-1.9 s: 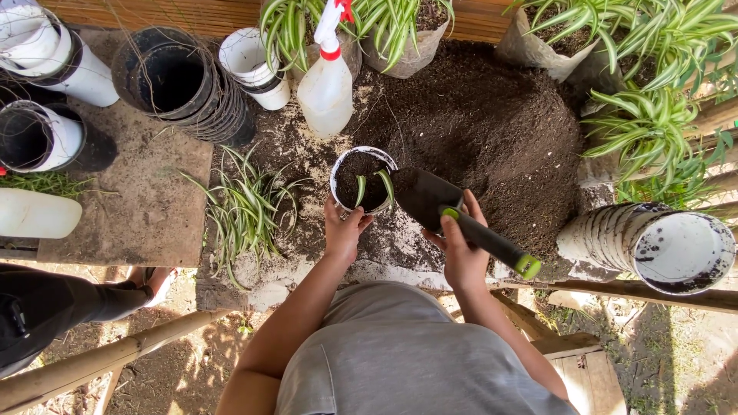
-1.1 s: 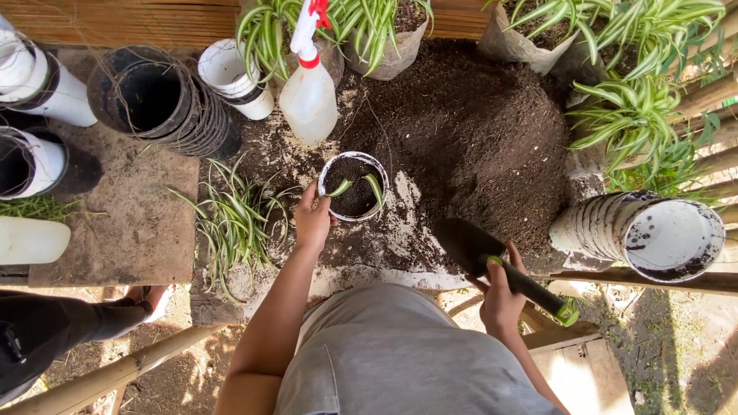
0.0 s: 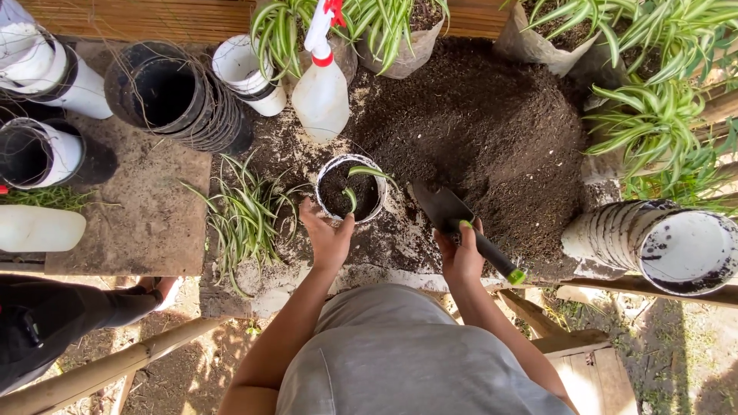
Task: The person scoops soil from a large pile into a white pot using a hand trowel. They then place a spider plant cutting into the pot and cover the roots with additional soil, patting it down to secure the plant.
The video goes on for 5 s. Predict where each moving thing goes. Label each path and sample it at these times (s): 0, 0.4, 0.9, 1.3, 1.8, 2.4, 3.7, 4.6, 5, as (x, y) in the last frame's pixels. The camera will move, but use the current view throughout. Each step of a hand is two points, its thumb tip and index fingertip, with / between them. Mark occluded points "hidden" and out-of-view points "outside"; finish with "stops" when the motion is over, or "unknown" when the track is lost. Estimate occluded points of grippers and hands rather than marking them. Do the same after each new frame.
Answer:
black and green hand trowel: (464, 227) (451, 206) (456, 216) (420, 209) (445, 209) (440, 207) (403, 219) (448, 207) (456, 210)
left hand: (351, 218)/(309, 202) (364, 210)/(363, 188) (354, 199)/(355, 192) (336, 210)/(347, 201) (351, 204)/(350, 199) (359, 204)/(367, 186) (348, 193)/(353, 170) (342, 192)/(346, 170) (342, 191)/(345, 168)
right hand: (462, 223)/(476, 219) (449, 202)/(464, 195) (458, 216)/(466, 198) (411, 218)/(431, 183) (433, 210)/(450, 180) (439, 203)/(451, 200) (394, 226)/(402, 191) (448, 198)/(458, 198) (454, 209)/(472, 202)

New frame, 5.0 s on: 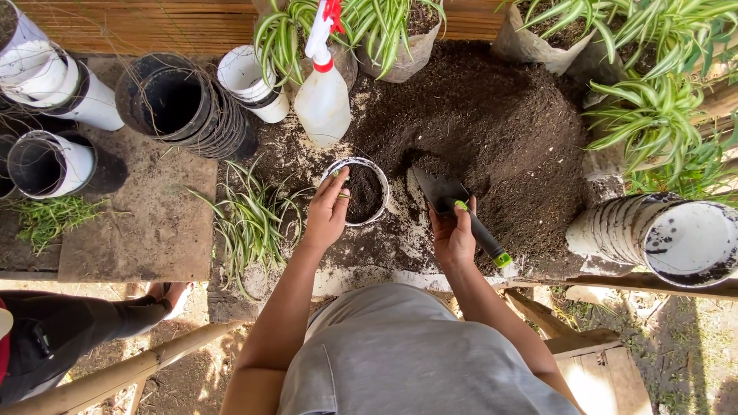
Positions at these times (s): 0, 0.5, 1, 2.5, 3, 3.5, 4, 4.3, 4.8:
black and green hand trowel: (458, 209) (443, 209) (407, 215) (464, 212) (452, 202) (467, 205) (451, 191) (430, 189) (428, 187)
left hand: (344, 191)/(346, 169) (344, 191)/(345, 169) (344, 192)/(346, 168) (331, 205)/(324, 182) (338, 214)/(324, 188) (363, 224)/(365, 218) (386, 225)/(381, 207) (382, 228)/(379, 210) (368, 212)/(343, 183)
right hand: (456, 207)/(474, 200) (443, 212)/(459, 185) (399, 224)/(406, 190) (475, 207)/(466, 219) (449, 199)/(464, 194) (468, 207)/(477, 188) (450, 193)/(459, 163) (427, 193)/(439, 158) (424, 196)/(428, 161)

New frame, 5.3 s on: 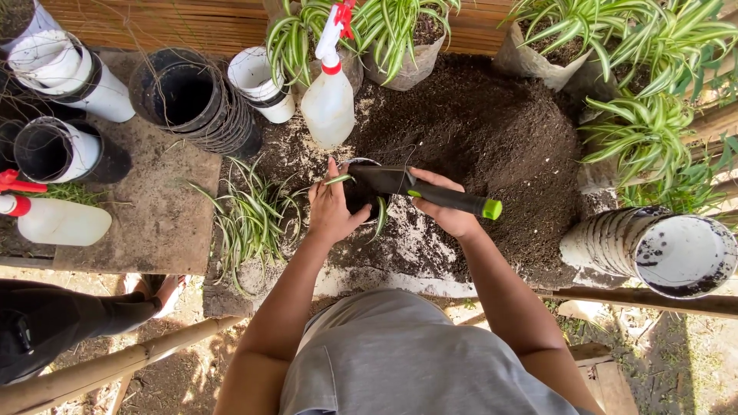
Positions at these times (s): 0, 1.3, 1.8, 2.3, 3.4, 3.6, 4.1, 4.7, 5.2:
black and green hand trowel: (415, 188) (414, 204) (397, 194) stops
left hand: (368, 208)/(332, 160) (379, 230)/(370, 201) (363, 226)/(347, 194) (372, 233)/(352, 192) (377, 240)/(365, 206) (378, 242)/(369, 210) (371, 233)/(359, 199) (380, 218)/(380, 218) (385, 230)/(357, 191)
right hand: (408, 203)/(409, 171) (416, 223)/(416, 212) (381, 205)/(380, 196) (381, 189)/(368, 184) (387, 192)/(372, 195) (385, 188)/(369, 190) (382, 181)/(363, 178) (404, 220)/(391, 215) (388, 230)/(373, 198)

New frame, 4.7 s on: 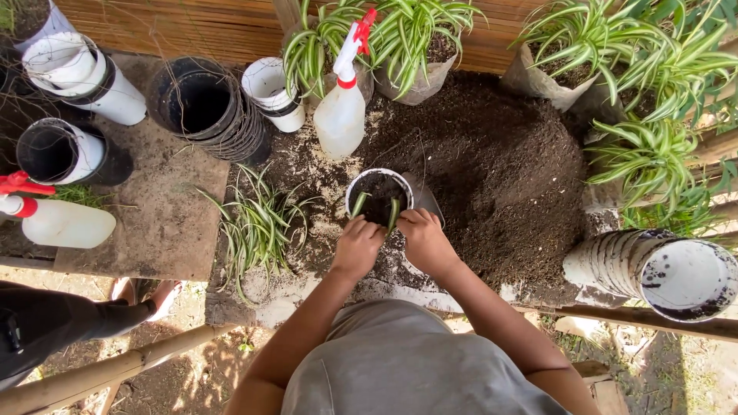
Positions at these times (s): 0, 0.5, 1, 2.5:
left hand: (385, 232)/(386, 231) (390, 244)/(364, 204) (366, 248)/(359, 197) (391, 255)/(383, 222)
right hand: (409, 235)/(397, 229) (393, 243)/(379, 212) (366, 250)/(375, 196) (394, 267)/(408, 276)

